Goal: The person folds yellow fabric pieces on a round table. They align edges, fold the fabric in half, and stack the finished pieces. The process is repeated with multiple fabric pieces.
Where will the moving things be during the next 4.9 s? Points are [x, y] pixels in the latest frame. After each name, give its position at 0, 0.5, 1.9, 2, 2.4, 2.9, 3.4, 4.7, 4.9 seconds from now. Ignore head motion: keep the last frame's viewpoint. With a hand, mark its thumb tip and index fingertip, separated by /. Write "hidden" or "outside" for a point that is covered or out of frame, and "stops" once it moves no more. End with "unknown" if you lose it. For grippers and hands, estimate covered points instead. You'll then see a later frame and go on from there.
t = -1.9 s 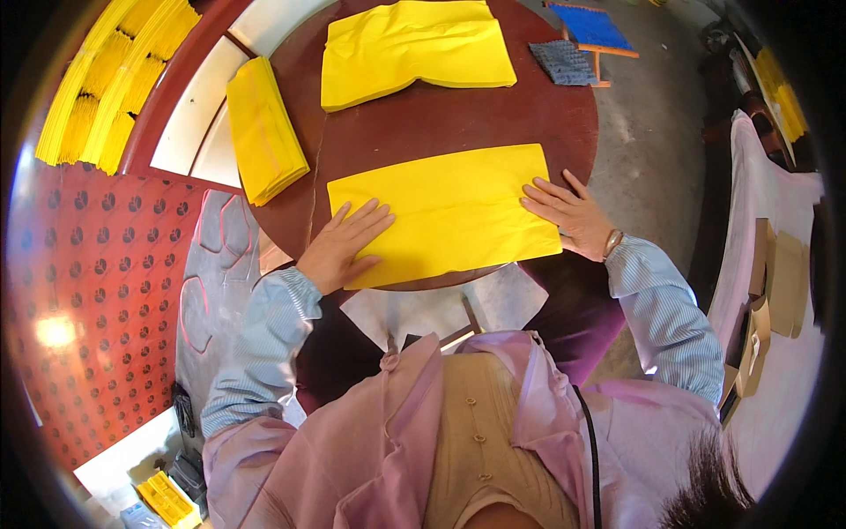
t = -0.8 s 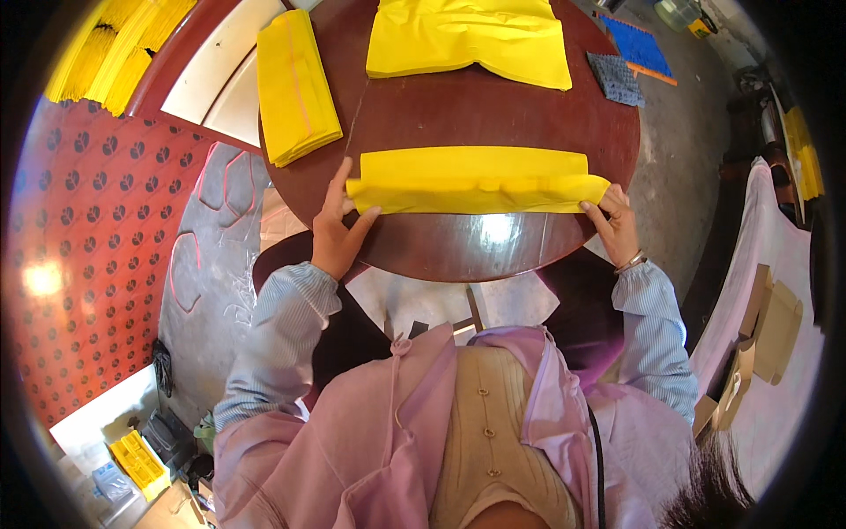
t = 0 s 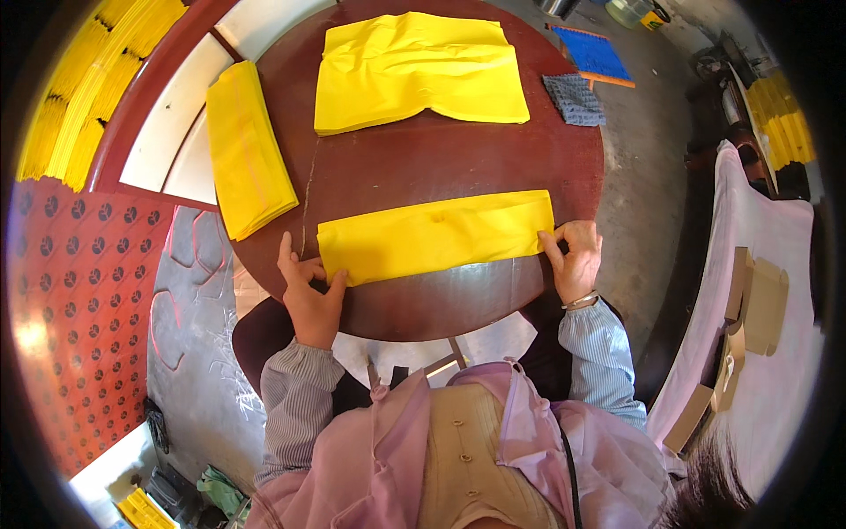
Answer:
left hand: [338, 273]/[288, 233] [344, 272]/[298, 229] [388, 256]/[380, 214] [408, 253]/[388, 211] [423, 250]/[395, 207] unknown
right hand: [543, 235]/[557, 241] [547, 232]/[560, 237] [542, 224]/[553, 231] [542, 224]/[553, 231] [529, 225]/[539, 216] [499, 227]/[506, 189] [482, 241]/[472, 205] [462, 275]/[446, 263] [472, 275]/[461, 263]

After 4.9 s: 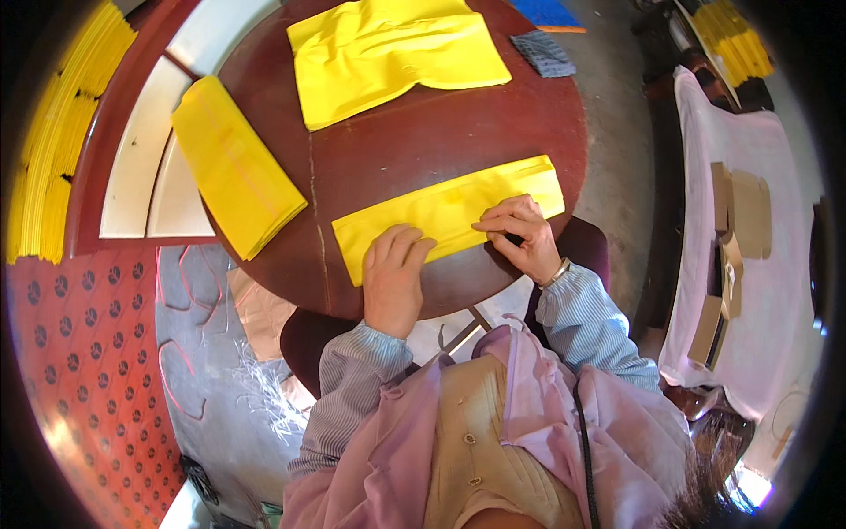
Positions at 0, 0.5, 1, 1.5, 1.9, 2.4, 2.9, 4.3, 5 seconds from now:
left hand: [417, 266]/[429, 243] [424, 250]/[423, 238] [422, 256]/[435, 235] [398, 274]/[389, 278] [404, 268]/[408, 248] [413, 258]/[399, 262] [441, 256]/[456, 232] [460, 257]/[454, 242] [429, 269]/[422, 268]
right hand: [491, 235]/[479, 225] [514, 221]/[520, 208] [484, 235]/[474, 223] [498, 236]/[501, 230] [509, 230]/[506, 223] [527, 218]/[533, 220] [525, 224]/[513, 214] [516, 239]/[519, 234] [505, 243]/[506, 237]

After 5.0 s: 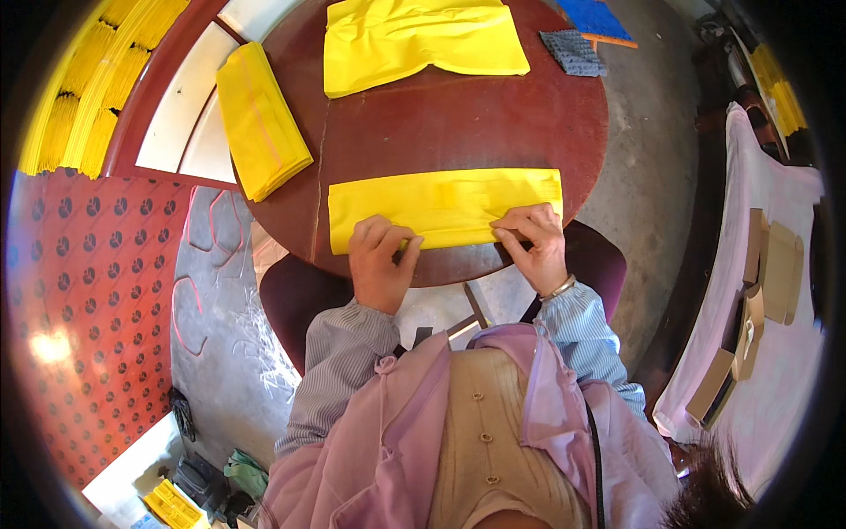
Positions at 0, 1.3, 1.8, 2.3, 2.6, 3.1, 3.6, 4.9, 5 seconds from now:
left hand: [418, 242]/[410, 239] [417, 247]/[409, 243] [416, 228]/[406, 224] [391, 239]/[390, 224] [385, 239]/[380, 223] [377, 221]/[382, 201] [420, 212]/[405, 164] [440, 209]/[418, 161] [436, 210]/[436, 165]
right hand: [499, 232]/[501, 226] [502, 255]/[500, 244] [518, 218]/[525, 214] [531, 220]/[523, 209] [525, 225]/[513, 213] [533, 219]/[537, 210] [545, 222]/[550, 217] [500, 244]/[531, 200] [500, 244]/[531, 200]

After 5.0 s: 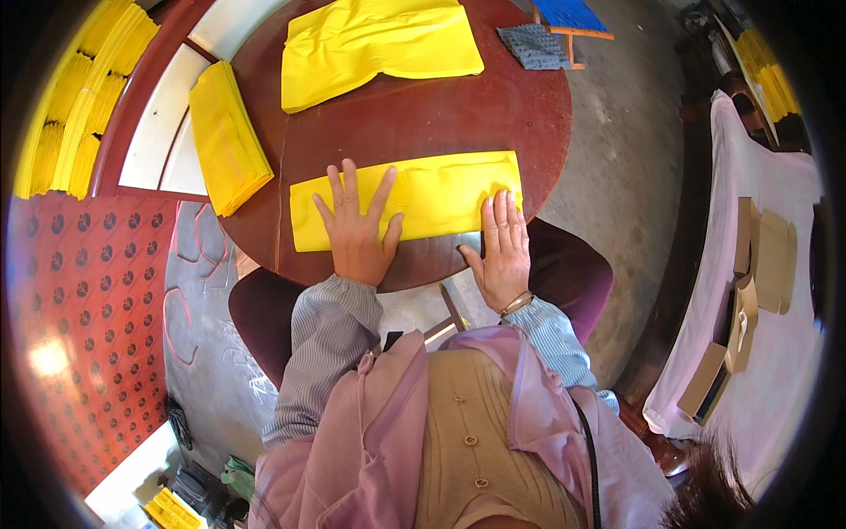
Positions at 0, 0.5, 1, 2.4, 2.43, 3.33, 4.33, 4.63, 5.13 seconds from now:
folded yellow fabric piece: [408, 198] [408, 197] [407, 200] [410, 203] [409, 203] [406, 199] [403, 188] [410, 218] [385, 251]
left hand: [395, 216]/[390, 172] [409, 224]/[417, 190] [406, 226]/[413, 193] [381, 216]/[324, 175] [380, 216]/[324, 176] [365, 210]/[321, 171] [354, 195]/[317, 163] [340, 215]/[313, 174] [365, 278]/[363, 266]
right hand: [462, 247]/[490, 200] [488, 234]/[499, 206] [404, 215]/[409, 164] [471, 190]/[484, 146] stops

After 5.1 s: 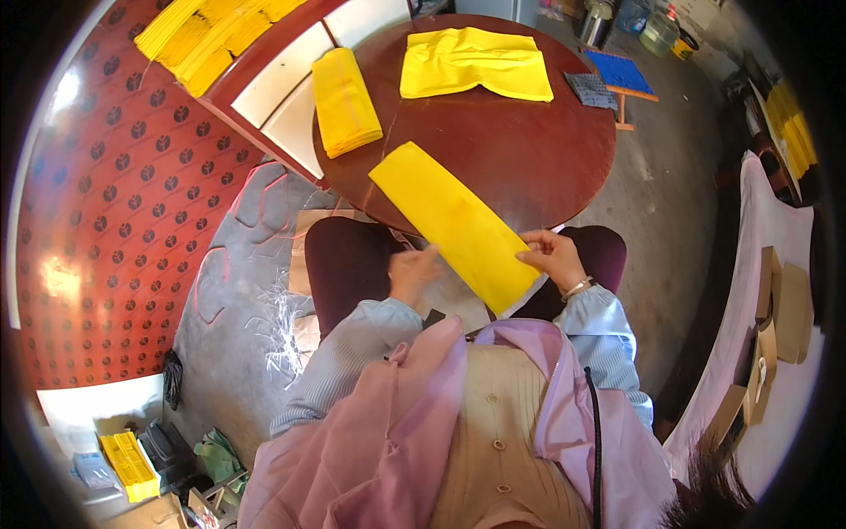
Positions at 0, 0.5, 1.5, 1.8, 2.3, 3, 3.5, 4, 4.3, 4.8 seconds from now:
folded yellow fabric piece: [456, 225] [481, 222] [344, 109] [347, 109] [349, 112] [351, 108] [354, 110] [346, 102] stops
left hand: [431, 248]/[429, 242] [452, 215]/[461, 205] [330, 87]/[328, 91] [332, 86]/[322, 89] [367, 84]/[351, 69] [368, 80]/[351, 66] [368, 67]/[350, 56] [273, 84]/[270, 74] [178, 185]/[157, 153] [289, 138]/[273, 115]
right hand: [519, 254]/[522, 241] [549, 277]/[546, 265] [370, 129]/[372, 125] [373, 130]/[373, 125] [377, 135]/[378, 138] [344, 162]/[335, 136] [343, 161]/[336, 137] [407, 120]/[403, 106] [399, 159]/[397, 155] [395, 122]/[389, 116]

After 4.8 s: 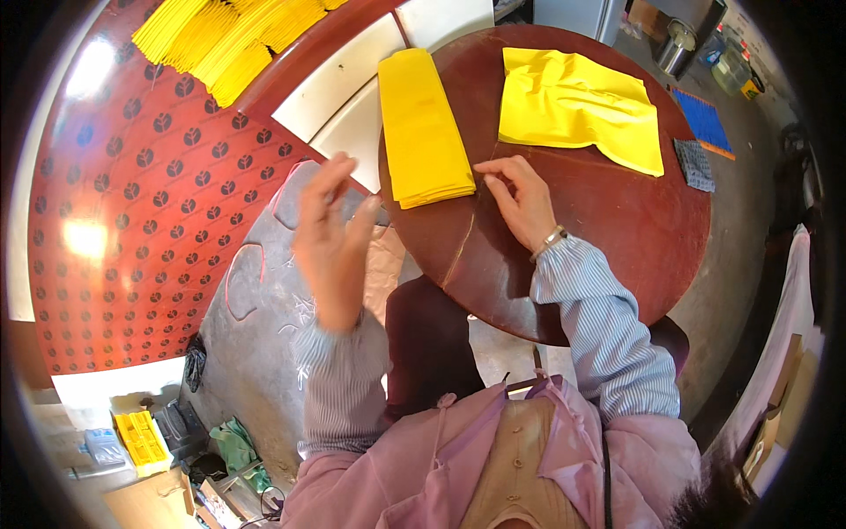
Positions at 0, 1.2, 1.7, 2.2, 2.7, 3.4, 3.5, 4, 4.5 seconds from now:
stack of wide, wrinkled yellow fabric sheets: [580, 104] [580, 104] [580, 104] [580, 104] [580, 104] [580, 104] [580, 104] [579, 107] [593, 189]
left hand: [359, 209]/[335, 172] [446, 225]/[437, 192] [422, 151]/[423, 129] [435, 92]/[432, 69] [435, 83]/[432, 60] [442, 76]/[447, 40] [489, 106]/[506, 70] [573, 142]/[597, 128] [549, 224]/[588, 221]
right hand: [490, 178]/[483, 169] [423, 141]/[413, 120] [413, 145]/[404, 120] [412, 164]/[396, 138] [436, 222]/[409, 204] [539, 219]/[536, 192] [611, 211]/[616, 189] [684, 175]/[693, 156] [680, 165]/[688, 164]

